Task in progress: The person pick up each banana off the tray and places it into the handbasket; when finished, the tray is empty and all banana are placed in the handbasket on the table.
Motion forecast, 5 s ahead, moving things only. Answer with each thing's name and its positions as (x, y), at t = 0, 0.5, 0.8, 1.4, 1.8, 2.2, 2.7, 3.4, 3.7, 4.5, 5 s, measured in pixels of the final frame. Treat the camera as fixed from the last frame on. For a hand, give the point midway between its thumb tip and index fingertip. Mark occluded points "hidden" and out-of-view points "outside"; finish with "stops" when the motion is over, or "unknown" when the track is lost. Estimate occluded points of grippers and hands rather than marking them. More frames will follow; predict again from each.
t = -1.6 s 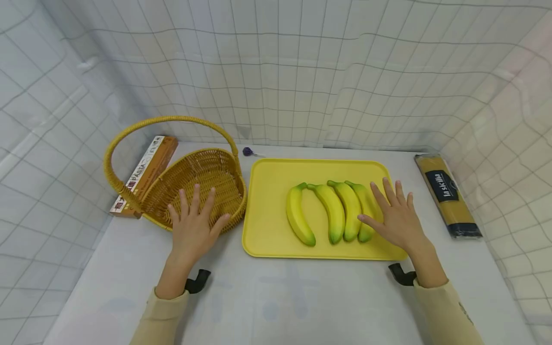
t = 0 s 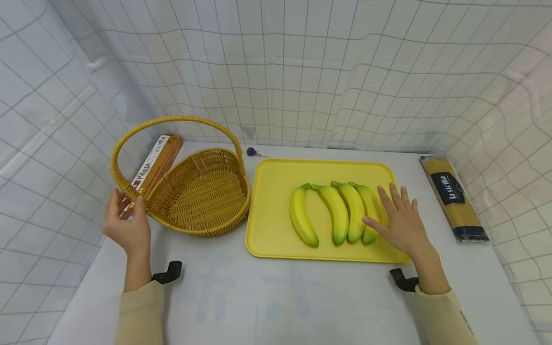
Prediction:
yellow banana with green tips: (372, 209) (372, 209) (372, 209) (372, 209) (372, 209) (373, 208) (374, 208) (378, 205) (380, 199) (331, 178) (278, 172)
right hand: (363, 203) (368, 199) (367, 200) (366, 203) (366, 203) (365, 203) (366, 204) (374, 202) (375, 197) (323, 173) (271, 167)

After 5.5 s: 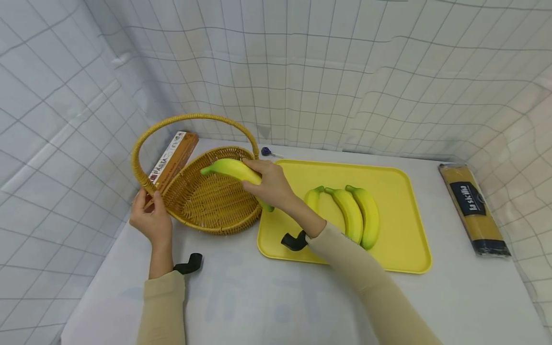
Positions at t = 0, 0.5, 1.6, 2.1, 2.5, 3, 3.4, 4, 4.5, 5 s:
yellow banana with green tips: (244, 173) (222, 171) (227, 174) stops
right hand: (235, 170) (212, 169) (220, 171) (220, 170) (215, 167) (213, 173) (251, 183) (345, 186) (379, 190) (384, 194)

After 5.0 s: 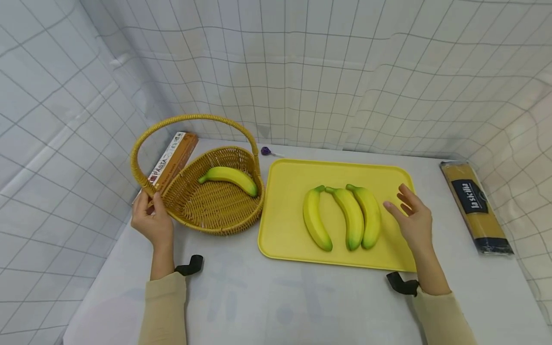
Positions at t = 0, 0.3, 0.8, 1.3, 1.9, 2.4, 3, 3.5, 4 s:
yellow banana with green tips: (371, 212) (371, 212) (371, 212) (371, 212) (371, 210) (373, 211) (376, 209) (379, 208) (375, 194)
right hand: (384, 193) (379, 196) (371, 200) (366, 203) (363, 204) (364, 205) (368, 204) (370, 201) (365, 187)

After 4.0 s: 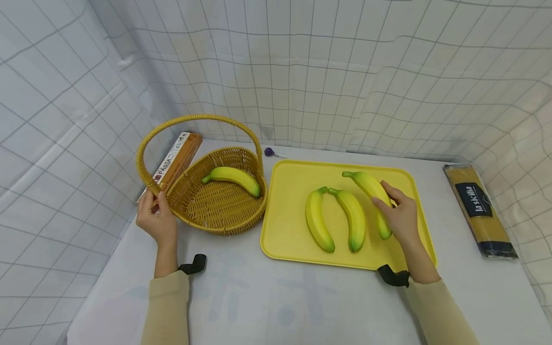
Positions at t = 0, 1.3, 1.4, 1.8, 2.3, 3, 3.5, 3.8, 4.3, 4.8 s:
yellow banana with green tips: (378, 196) (268, 179) (260, 177) (231, 175) (230, 177) (228, 179) (229, 184) (229, 184) (229, 185) (231, 188)
right hand: (368, 188) (257, 173) (250, 172) (219, 170) (215, 173) (216, 177) (217, 181) (218, 183) (218, 181) (214, 173)

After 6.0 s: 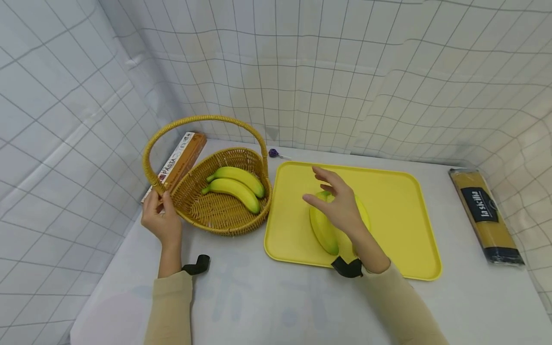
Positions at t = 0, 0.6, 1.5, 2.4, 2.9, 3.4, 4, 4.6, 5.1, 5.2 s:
right hand: (299, 182) (353, 190) (359, 200) (352, 207) (350, 209) (350, 209) (352, 209) (353, 209) (354, 205) (354, 204)

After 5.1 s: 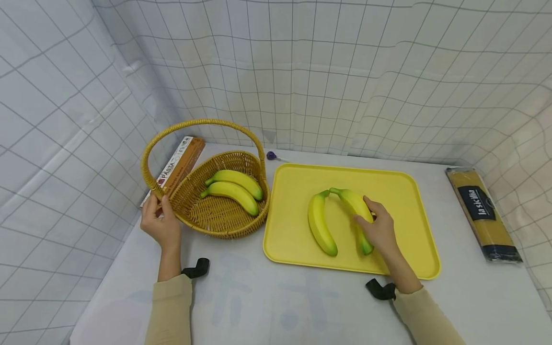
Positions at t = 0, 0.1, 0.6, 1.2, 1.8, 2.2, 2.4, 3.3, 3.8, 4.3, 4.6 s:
yellow banana with green tips: (362, 212) (362, 211) (348, 205) (302, 196) (242, 183) (221, 182) (219, 188) (222, 198) (223, 200) (220, 203) (221, 203)
right hand: (352, 205) (351, 204) (336, 198) (287, 189) (227, 177) (207, 178) (206, 184) (209, 196) stops

